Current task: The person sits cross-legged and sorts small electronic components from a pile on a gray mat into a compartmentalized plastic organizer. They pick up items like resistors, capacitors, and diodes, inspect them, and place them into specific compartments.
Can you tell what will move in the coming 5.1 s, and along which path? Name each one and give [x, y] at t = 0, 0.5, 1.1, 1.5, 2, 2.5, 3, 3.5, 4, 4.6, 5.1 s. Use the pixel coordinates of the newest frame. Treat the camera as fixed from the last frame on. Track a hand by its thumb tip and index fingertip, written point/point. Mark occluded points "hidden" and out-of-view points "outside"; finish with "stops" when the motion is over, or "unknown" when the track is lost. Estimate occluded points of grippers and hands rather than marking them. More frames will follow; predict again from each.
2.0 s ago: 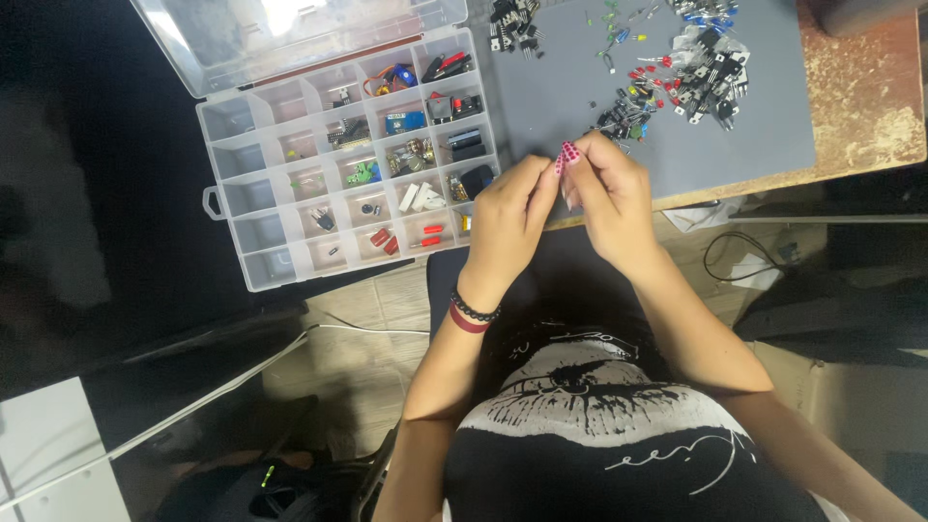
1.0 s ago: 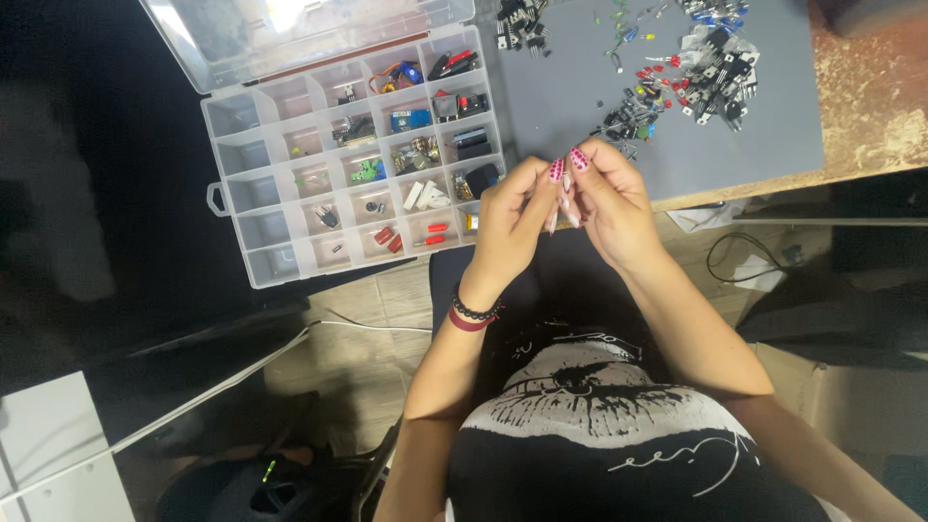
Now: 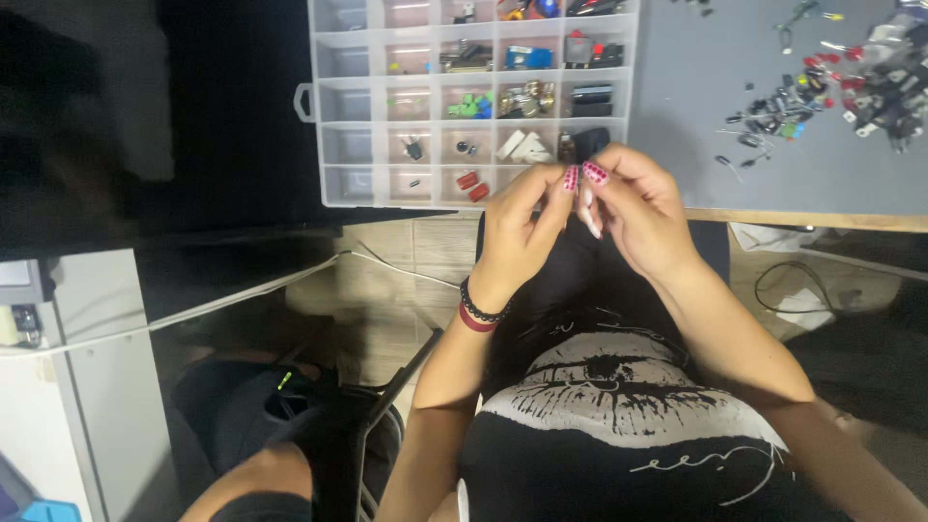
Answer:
small dark capacitor with wire leads: [579, 173] [409, 139] hidden hidden hidden hidden hidden hidden hidden hidden hidden
small blue capacitor: hidden hidden hidden hidden [803, 21] [793, 24] [818, 38] [709, 145] [668, 108] [673, 120] [687, 143]
left hand: [567, 181]/[579, 190] [411, 143]/[412, 135] [408, 106]/[401, 88] [444, 112]/[433, 98] [534, 147]/[539, 129] [535, 154]/[538, 139] [579, 145]/[586, 125] [688, 162]/[718, 137] [661, 127]/[668, 105] [673, 134]/[676, 119] [681, 141]/[692, 130]
right hand: [594, 170]/[586, 190] [615, 157]/[612, 192] [693, 146]/[693, 186] [822, 73]/[852, 76] [794, 40]/[814, 22] [811, 45]/[824, 35] [819, 37]/[832, 53] [716, 165]/[739, 128] [692, 156]/[705, 136] [712, 156]/[713, 148] [737, 142]/[722, 192]

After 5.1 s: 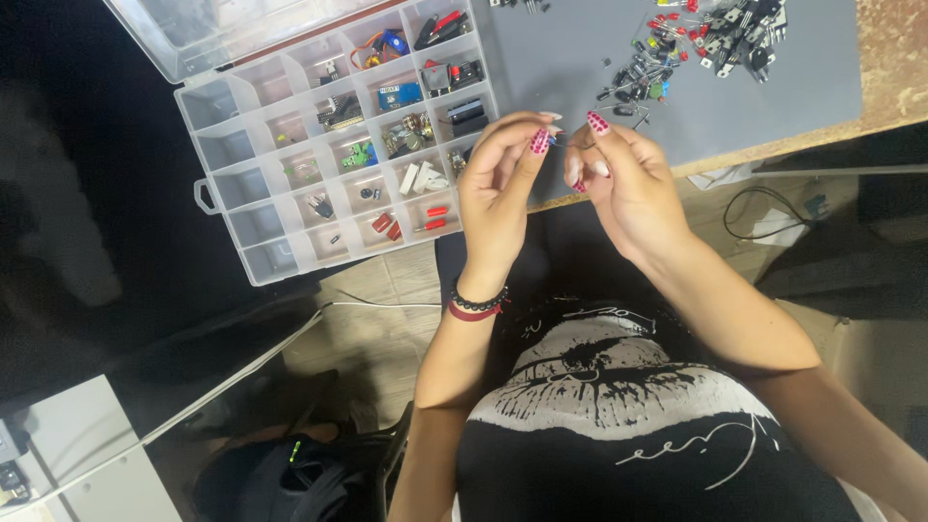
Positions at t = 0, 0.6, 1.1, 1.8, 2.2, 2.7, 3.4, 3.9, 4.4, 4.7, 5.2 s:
small blue capacitor: [551, 139] [520, 128] [544, 143] [548, 150] [529, 148] [543, 144] [524, 134] [542, 140] [539, 130] [553, 145] [560, 134]
left hand: [542, 140]/[549, 127] [520, 141]/[517, 124] [541, 143]/[542, 129] [537, 156]/[539, 141] [525, 150]/[527, 136] [536, 143]/[541, 121] [514, 137]/[518, 122] [529, 142]/[530, 122] [522, 134]/[538, 118] [539, 138]/[527, 133] [494, 128]/[515, 103]
right hand: [597, 124]/[602, 173] [605, 133]/[582, 159] [571, 153]/[562, 145] [574, 166]/[561, 167] [550, 176]/[544, 169] [569, 136]/[557, 149] [551, 153]/[550, 149] [563, 132]/[564, 169] [600, 121]/[589, 150] [561, 148]/[556, 121] [573, 134]/[578, 129]

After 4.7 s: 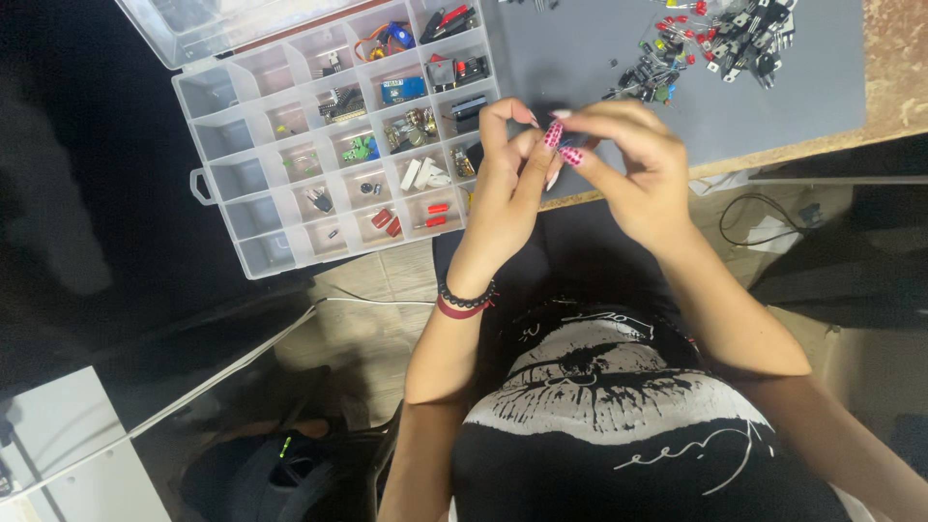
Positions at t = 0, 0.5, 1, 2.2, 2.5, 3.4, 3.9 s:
small blue capacitor: [561, 146] [568, 135] [544, 130] [557, 147] [565, 150] [553, 144] [555, 147]
left hand: [547, 138]/[536, 133] [502, 127]/[524, 102] [532, 130]/[548, 147] [550, 141]/[552, 136] [549, 145]/[554, 136] [541, 141]/[539, 126] [533, 136]/[537, 125]
right hand: [569, 149]/[565, 121] [581, 136]/[587, 130] [583, 128]/[580, 132] [596, 129]/[595, 173] [600, 130]/[598, 179] [594, 139]/[577, 153] [567, 163]/[579, 148]

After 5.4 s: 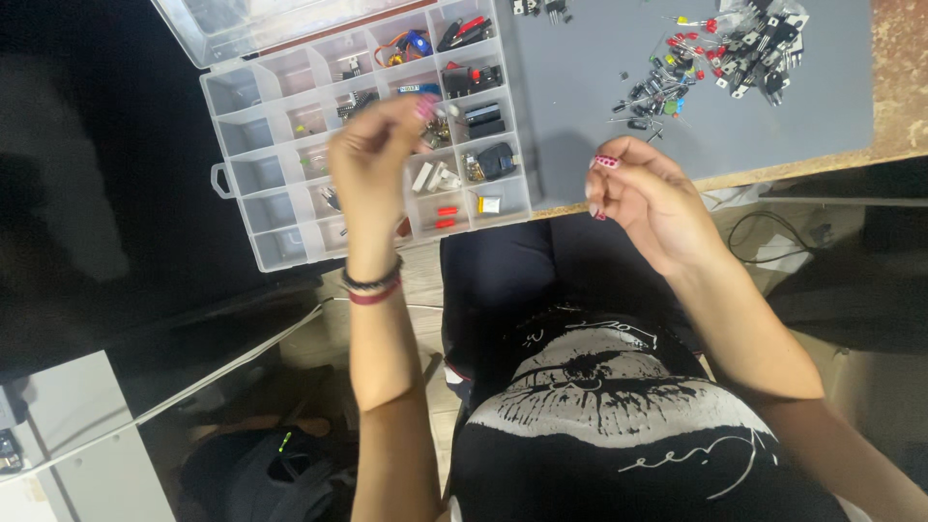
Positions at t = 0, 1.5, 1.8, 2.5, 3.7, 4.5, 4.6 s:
black rocker switch with metal pins: hidden hidden hidden [571, 144] [595, 129] stops
left hand: [423, 110]/[426, 104] [516, 164]/[517, 144] [510, 161]/[521, 138] [546, 142]/[554, 121] [565, 139]/[570, 115] [595, 159]/[599, 113] [578, 149]/[588, 114]

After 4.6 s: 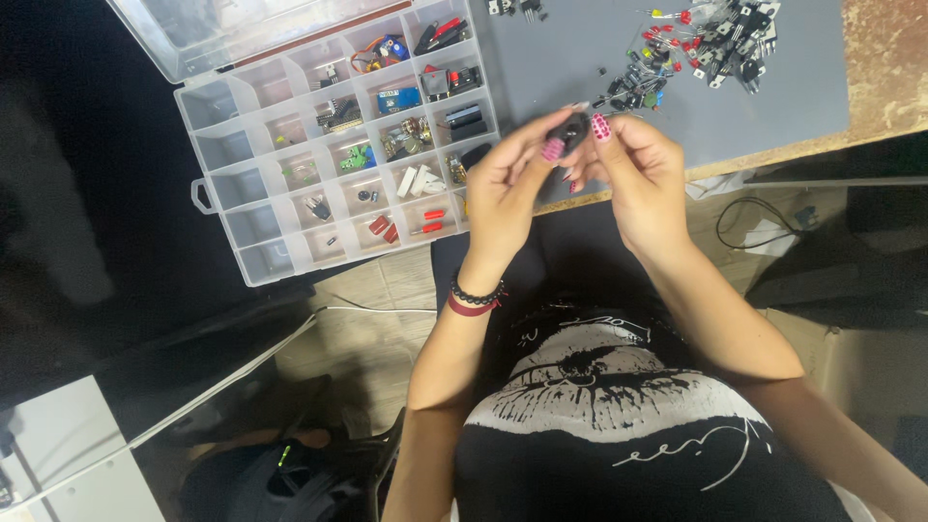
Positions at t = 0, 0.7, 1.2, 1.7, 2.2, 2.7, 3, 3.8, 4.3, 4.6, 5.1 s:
black rocker switch with metal pins: [571, 132] [575, 128] [570, 141] [557, 160] [566, 153] [561, 159] [553, 177] [580, 161] [562, 149] [560, 143] [560, 152]
left hand: [557, 146]/[565, 110] [516, 137]/[547, 117] [547, 143]/[550, 117] [529, 142]/[528, 93] [543, 162]/[549, 110] [537, 162]/[553, 157] [537, 155]/[574, 171] [554, 174]/[566, 148] [531, 160]/[552, 178] [526, 161]/[533, 134] [542, 166]/[541, 135]
right hand: [602, 128]/[577, 140] [572, 154]/[582, 107] [591, 132]/[588, 107] [562, 183]/[561, 142] [561, 170]/[574, 124] [543, 178]/[560, 136] [548, 199]/[544, 148] [561, 166]/[592, 154] [562, 168]/[565, 125] [558, 162]/[573, 124] [555, 166]/[576, 128]

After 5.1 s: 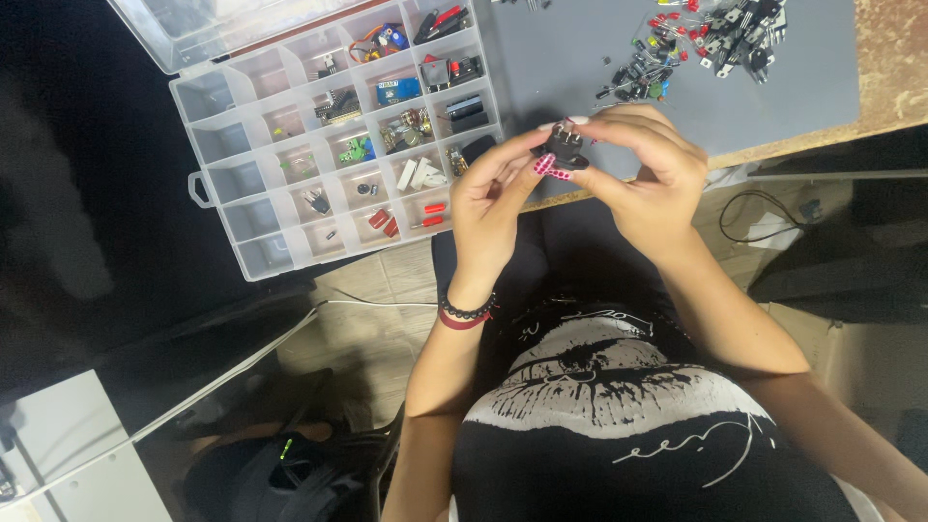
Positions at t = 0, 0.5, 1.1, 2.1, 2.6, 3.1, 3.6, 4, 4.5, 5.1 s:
black rocker switch with metal pins: [564, 146] [559, 150] [545, 145] [578, 150] [555, 161] [568, 154] [569, 143] [578, 156] [550, 157] [554, 156]
left hand: [545, 160]/[544, 128] [556, 172]/[547, 149] [540, 159]/[539, 112] [557, 174]/[564, 142] [537, 155]/[538, 146] [557, 173]/[572, 131] [561, 167]/[556, 137] [565, 179]/[584, 132] [574, 182]/[562, 130] [554, 171]/[545, 143]
right hand: [558, 161]/[580, 122] [560, 156]/[571, 129] [558, 165]/[568, 136] [592, 137]/[587, 121] [560, 170]/[567, 149] [575, 158]/[578, 131] [579, 153]/[594, 112] [570, 181]/[612, 44] [564, 176]/[566, 133] [570, 139]/[556, 129]

